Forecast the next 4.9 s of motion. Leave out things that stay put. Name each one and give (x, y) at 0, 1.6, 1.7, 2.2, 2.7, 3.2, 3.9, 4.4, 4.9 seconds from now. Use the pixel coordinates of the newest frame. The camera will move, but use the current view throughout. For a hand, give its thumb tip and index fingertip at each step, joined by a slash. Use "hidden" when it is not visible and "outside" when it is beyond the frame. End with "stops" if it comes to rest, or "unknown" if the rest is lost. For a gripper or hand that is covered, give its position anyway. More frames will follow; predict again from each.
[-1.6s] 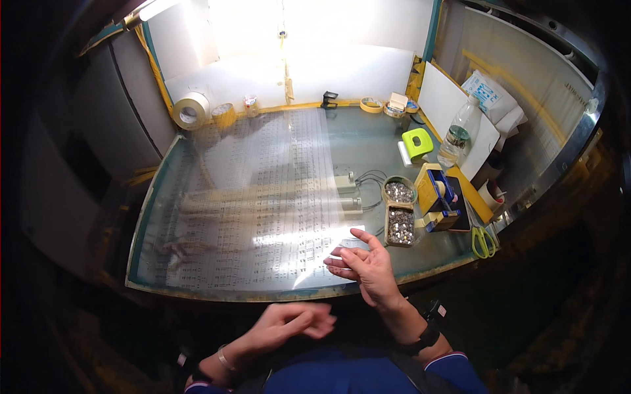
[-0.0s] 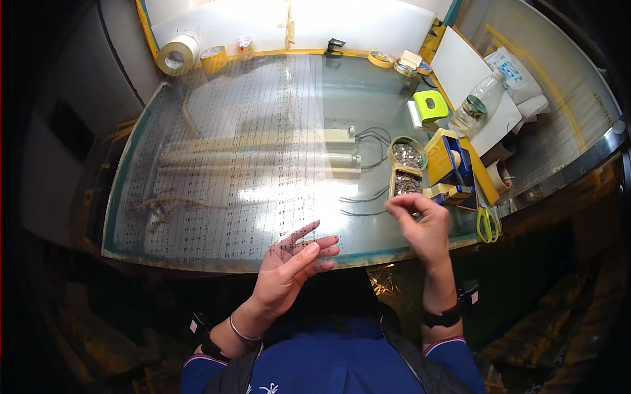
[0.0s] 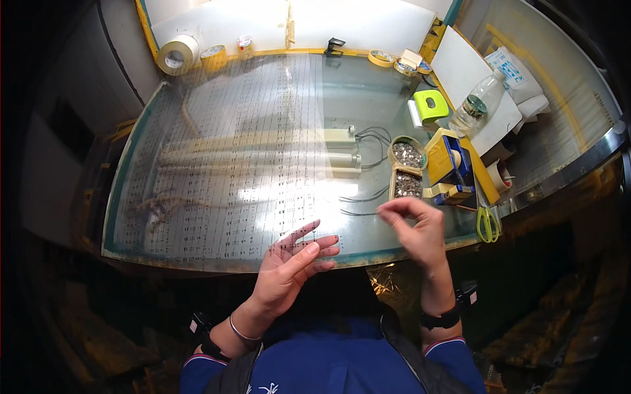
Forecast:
transparent printed film sheet: (246, 163) (246, 164) (246, 164) (247, 165) (246, 165) (250, 163) (254, 141) (252, 139) (249, 153)
small metal pin: hidden (402, 197) (402, 197) (379, 207) (333, 251) (329, 256) hidden hidden hidden
piece of clear tape: hidden hidden hidden hidden hidden hidden (470, 173) (464, 173) (380, 222)
right hand: (387, 212)/(387, 206) (407, 199)/(410, 196) (407, 198)/(410, 196) (385, 208)/(386, 202) (350, 256)/(342, 246) (345, 258)/(336, 253) (472, 178)/(474, 177) (465, 180)/(467, 183) (385, 229)/(390, 224)

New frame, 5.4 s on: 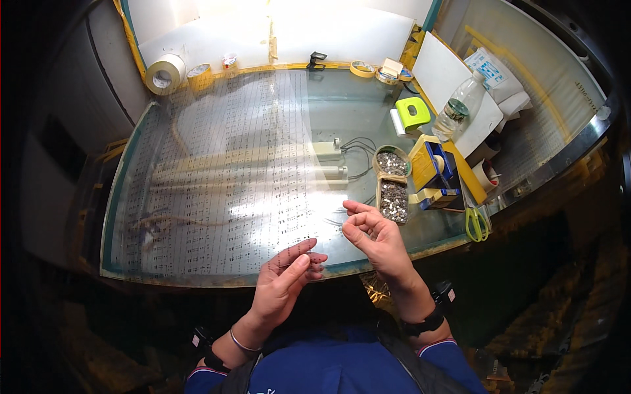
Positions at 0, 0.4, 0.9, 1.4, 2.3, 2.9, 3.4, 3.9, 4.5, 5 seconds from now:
transparent printed film sheet: (235, 175) (235, 175) (235, 175) (240, 166) (236, 173) (236, 183) (236, 183) (234, 173) (204, 200) (194, 196)
piece of clear tape: hidden hidden hidden (449, 174) (433, 212) (324, 264) (321, 264) (313, 260) hidden hidden
left hand: (303, 257)/(314, 242) (304, 258)/(314, 242) (304, 258)/(315, 244) (298, 260)/(308, 244) (296, 258)/(305, 244) (304, 256)/(316, 241) (304, 257)/(316, 242) (304, 255)/(318, 242) (141, 345)/(151, 335) (113, 316)/(103, 293)
right hand: (345, 230)/(343, 228) (337, 233)/(343, 224) (337, 226)/(336, 242) (454, 178)/(456, 176) (434, 216)/(441, 207) (328, 268)/(333, 266) (346, 257)/(359, 242) (318, 259)/(321, 279) (353, 209)/(328, 210) (337, 291)/(331, 246)

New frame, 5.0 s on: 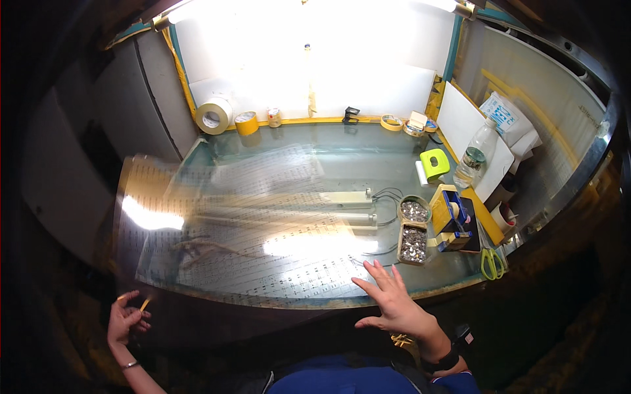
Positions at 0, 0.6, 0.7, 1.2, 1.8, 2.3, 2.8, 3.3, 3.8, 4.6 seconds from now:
transparent printed film sheet: (237, 229) (278, 217) (280, 216) (287, 209) (288, 215) (288, 212) (287, 213) (284, 214) (285, 213) (289, 207)
small metal pin: hidden hidden hidden hidden hidden (411, 242) (369, 279) (369, 281) (369, 282) hidden
left hand: (140, 314)/(134, 293) (320, 326)/(340, 325) (320, 282)/(351, 286) (341, 282)/(348, 278) (350, 283)/(353, 283) (346, 279)/(354, 270) (346, 279)/(354, 271) (345, 278)/(353, 271) (345, 279)/(353, 273) (335, 278)/(345, 275)
right hand: (358, 320)/(357, 280) (360, 292)/(351, 283) (362, 287)/(352, 277) (410, 251)/(412, 246) (410, 250)/(413, 244) (416, 244)/(416, 241) (377, 279)/(377, 274) (379, 291)/(377, 278) (381, 288)/(375, 280) (414, 252)/(417, 249)

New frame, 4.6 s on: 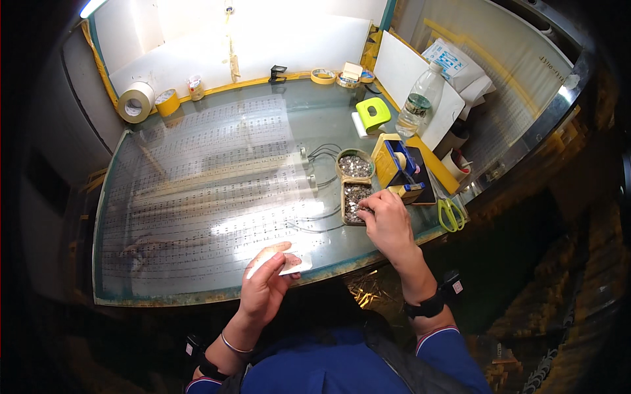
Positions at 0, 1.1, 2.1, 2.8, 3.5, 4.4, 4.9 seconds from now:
small metal pin: (358, 210) (306, 261) (309, 264) hidden hidden hidden hidden
piece of clear tape: hidden hidden hidden (409, 173) (367, 221) (327, 244) (324, 243)
left hand: (277, 255)/(288, 250) (287, 253)/(300, 241) (290, 255)/(303, 245) (284, 254)/(293, 240) (282, 255)/(291, 241) unknown
right hand: (361, 212)/(364, 208) (320, 261)/(316, 256) (320, 265)/(316, 260) (410, 180)/(415, 182) (374, 225)/(380, 218) (331, 247)/(333, 245) (329, 247)/(333, 241)

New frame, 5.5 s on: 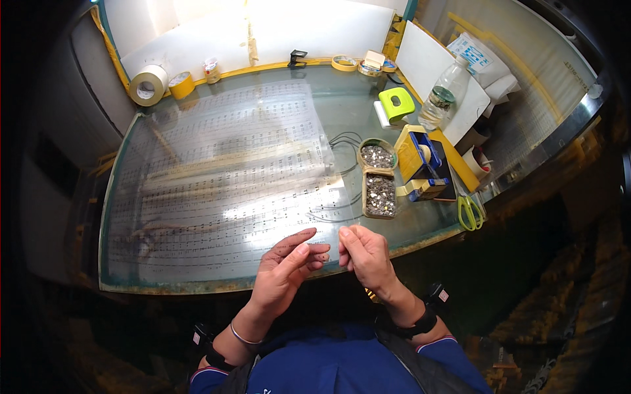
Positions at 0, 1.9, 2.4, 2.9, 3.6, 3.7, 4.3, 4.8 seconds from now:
transparent printed film sheet: (227, 177) (225, 182) (226, 182) (227, 181) (197, 203) (197, 208) (195, 192) (213, 185)
left hand: (303, 247)/(314, 232) (304, 244)/(315, 229) (304, 244)/(316, 229) (304, 245)/(316, 229) (187, 360)/(198, 352) (171, 353)/(178, 341) (126, 304)/(113, 280) (291, 307)/(317, 282)
right hand: (345, 231)/(338, 244) (332, 262)/(336, 258) (340, 251)/(354, 243) (325, 255)/(323, 269) (361, 210)/(324, 211) (359, 207)/(329, 209) (337, 272)/(333, 234) (310, 256)/(315, 219)

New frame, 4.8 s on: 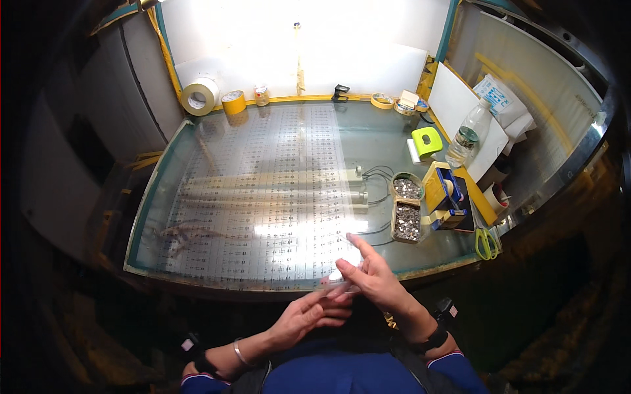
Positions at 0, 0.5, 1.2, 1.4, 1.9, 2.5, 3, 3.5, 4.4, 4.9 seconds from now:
transparent printed film sheet: (264, 195) (276, 191) (278, 195) (279, 197) stops
small metal pin: hidden hidden hidden (402, 223) (403, 222) (366, 253) (352, 267) hidden hidden hidden
left hand: (319, 305)/(342, 291) (324, 273)/(329, 275) (327, 276)/(333, 263) (328, 275)/(333, 262) unknown
right hand: (341, 265)/(348, 237) (402, 230)/(403, 225) (404, 225)/(406, 221) (407, 226)/(408, 221) (410, 226)/(408, 222) (374, 255)/(373, 250) (365, 270)/(359, 263) (363, 261)/(361, 256) (408, 225)/(409, 221) (408, 226)/(410, 223)

